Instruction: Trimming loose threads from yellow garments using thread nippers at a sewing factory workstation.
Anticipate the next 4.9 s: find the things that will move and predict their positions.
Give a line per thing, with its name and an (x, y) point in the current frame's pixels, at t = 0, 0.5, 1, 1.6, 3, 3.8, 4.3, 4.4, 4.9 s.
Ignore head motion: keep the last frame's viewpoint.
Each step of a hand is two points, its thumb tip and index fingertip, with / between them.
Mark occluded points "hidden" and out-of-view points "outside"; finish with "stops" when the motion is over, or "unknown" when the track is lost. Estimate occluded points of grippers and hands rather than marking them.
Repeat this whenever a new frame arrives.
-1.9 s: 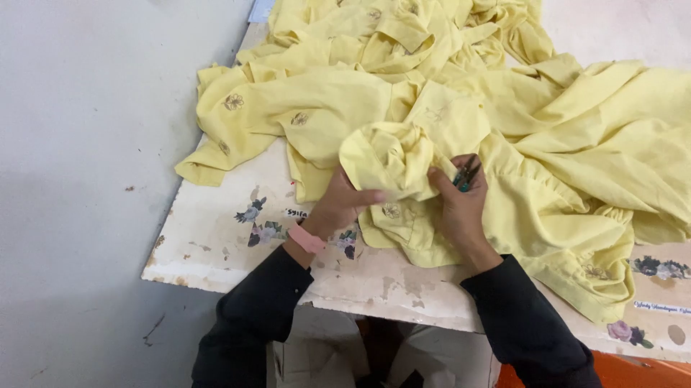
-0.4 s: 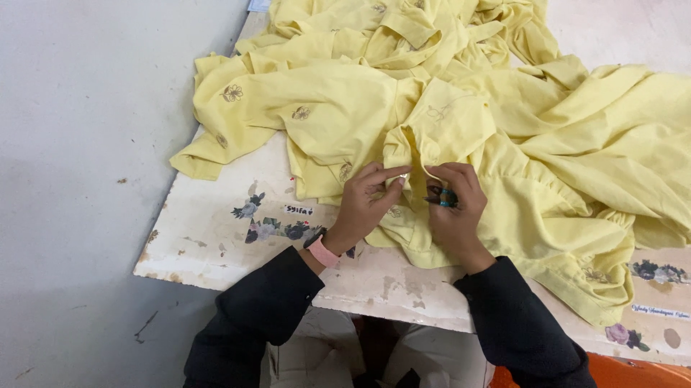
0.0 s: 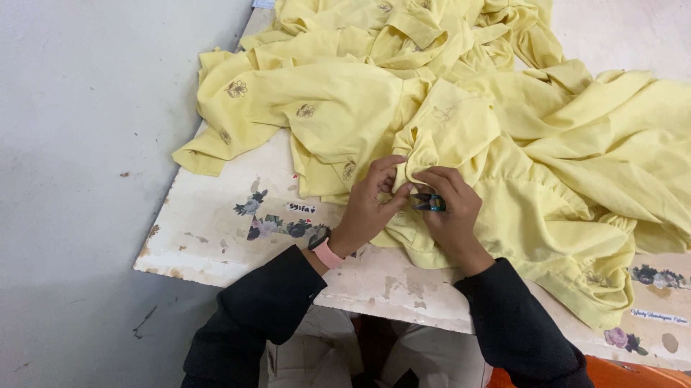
teal thread nippers: (428, 202) (428, 199) (424, 204) (418, 210) (480, 202) (456, 203) (480, 176) (479, 177) (550, 156)
yellow embroidered dress: (466, 149) (465, 150) (473, 145) (482, 151) (472, 150) (471, 147) (477, 148) (479, 146) (481, 153)
left hand: (408, 186)/(402, 156) (406, 178)/(395, 151) (404, 183)/(393, 153) (420, 194)/(429, 169) (403, 179)/(383, 152) (418, 207)/(416, 210) (421, 199)/(416, 207) (424, 202)/(417, 210) (405, 190)/(400, 201)
right hand: (416, 179)/(412, 176) (428, 177)/(420, 173) (416, 186)/(412, 184) (432, 197)/(420, 180) (464, 176)/(457, 181) (427, 177)/(431, 170) (462, 165)/(462, 168) (463, 166)/(456, 173) (535, 142)/(538, 142)

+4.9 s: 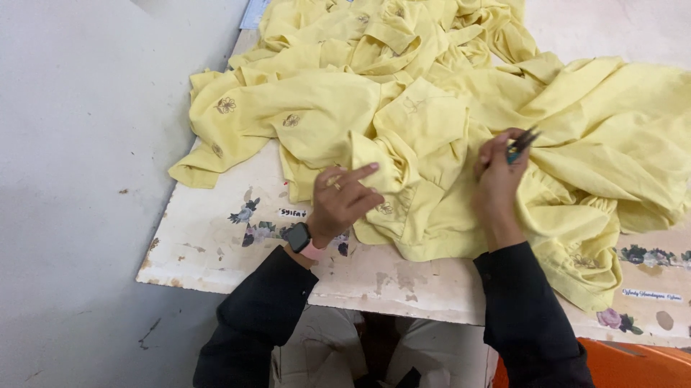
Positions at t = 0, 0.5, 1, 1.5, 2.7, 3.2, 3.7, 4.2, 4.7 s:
teal thread nippers: (519, 145) (477, 157) (414, 244) (480, 245) (413, 207) (391, 223) (418, 197) (411, 200) (409, 205)
yellow embroidered dress: (456, 148) (440, 149) (451, 148) (410, 166) (427, 160) stops
left hand: (382, 188)/(378, 198) (300, 136)/(289, 135) (207, 219)/(185, 186) (162, 298)/(62, 310) (393, 245)/(397, 203) (391, 250)/(394, 184) (371, 220)/(367, 198) (324, 160)/(330, 171) (393, 247)/(388, 207)
right hand: (504, 133)/(507, 133) (463, 144)/(465, 146) (395, 251)/(385, 225) (446, 234)/(447, 227) (392, 214)/(390, 203) (391, 223)/(383, 214) (401, 195)/(401, 202) (397, 203)/(396, 201) (387, 218)/(387, 210)

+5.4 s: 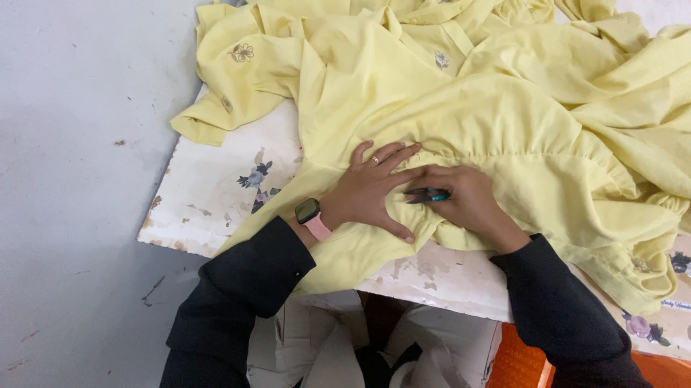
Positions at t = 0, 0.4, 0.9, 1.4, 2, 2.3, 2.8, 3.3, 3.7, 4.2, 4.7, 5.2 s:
teal thread nippers: (429, 195) (431, 188) (480, 165) (468, 181) (453, 190) (487, 176) (435, 214) (465, 182) (459, 191) (436, 208) stops
left hand: (415, 246)/(426, 170) (414, 246)/(424, 168) (423, 258)/(419, 211) (412, 170)/(411, 182) (398, 161)/(402, 172) (408, 167)/(413, 179) (406, 163)/(410, 175) (389, 153)/(398, 160) (406, 189)/(393, 163) (404, 182)/(391, 158) stops
right hand: (418, 199)/(410, 190) (423, 193)/(418, 177) (457, 159)/(472, 124) (440, 185)/(436, 163) (429, 177)/(428, 176) (456, 161)/(457, 160) (409, 207)/(412, 193) (436, 182)/(441, 145) (429, 180)/(428, 173) (427, 190)/(428, 183) (426, 197)/(425, 180) (429, 196)/(429, 181)

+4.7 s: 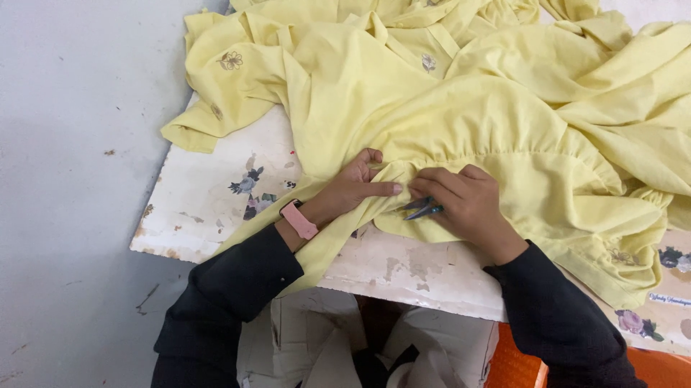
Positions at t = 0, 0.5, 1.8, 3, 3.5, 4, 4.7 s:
teal thread nippers: (422, 208) (426, 207) (464, 173) (434, 193) (555, 154) outside (530, 156)
yellow embroidered dress: (466, 133) (469, 133) (467, 123) (468, 136) (479, 133) (495, 225) (483, 174)
left hand: (396, 187)/(383, 162) (395, 185)/(382, 160) (395, 188)/(382, 164) (395, 183)/(383, 162) (371, 209)/(387, 187) (255, 241)/(301, 226) (434, 208)/(436, 137)
right hand: (416, 200)/(414, 183) (419, 199)/(419, 184) (449, 166)/(446, 162) (418, 190)/(413, 186) (553, 165)/(527, 127) (690, 210)/outside (504, 144)/(494, 139)

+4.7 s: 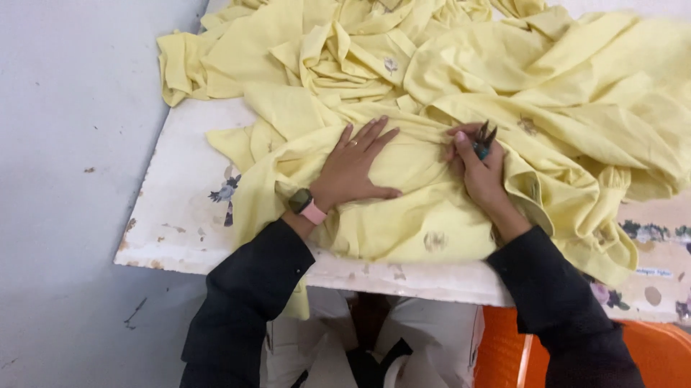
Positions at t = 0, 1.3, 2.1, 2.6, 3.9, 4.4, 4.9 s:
teal thread nippers: (483, 142) (434, 188) (478, 208) (572, 205) (585, 140) (650, 153) outside
yellow embroidered dress: (443, 162) (426, 162) (434, 137) (446, 156) (441, 164) (440, 45) (445, 114)
left hand: (400, 198)/(397, 131) (342, 134)/(352, 124) (322, 169)/(328, 130) (370, 203)/(385, 201) (196, 31)/outside outside (175, 58)/outside
right hand: (458, 132)/(449, 129) (422, 178)/(422, 178) (484, 220)/(484, 191) (544, 196)/(543, 196) (544, 155)/(536, 123) outside (650, 176)/(659, 150)

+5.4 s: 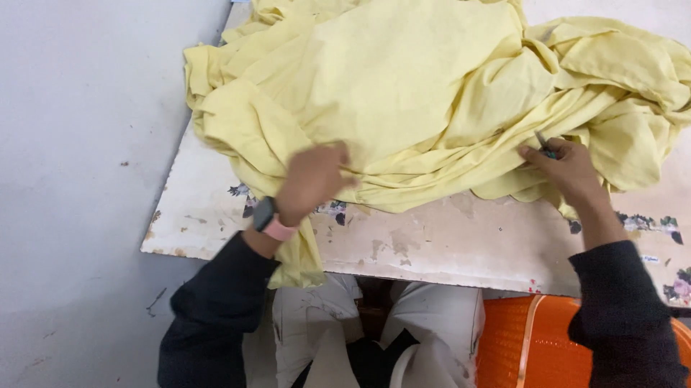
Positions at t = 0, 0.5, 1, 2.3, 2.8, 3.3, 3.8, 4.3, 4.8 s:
teal thread nippers: (547, 148) (515, 145) (477, 142) (413, 139) (419, 154) (413, 155) (382, 176) (398, 155) (400, 147)
yellow embroidered dress: (426, 113) (454, 156) (433, 161) (420, 178) (411, 167) (405, 169) (406, 158) (399, 163) (394, 163)
left hand: (349, 179)/(344, 162) (419, 301)/(431, 266) (236, 97)/(268, 90) (353, 158)/(360, 150) (369, 172)/(350, 113) (359, 151)/(360, 162) (357, 139)/(350, 170) (373, 158)/(365, 142) (365, 153)/(365, 153)
right hand: (526, 143)/(527, 152) (621, 57)/(601, 32) (448, 155)/(447, 136) (397, 126)/(395, 122) (396, 147)/(398, 154) (383, 150)/(384, 156) (377, 168)/(369, 160) (377, 153)/(378, 153) (386, 162)/(395, 141)

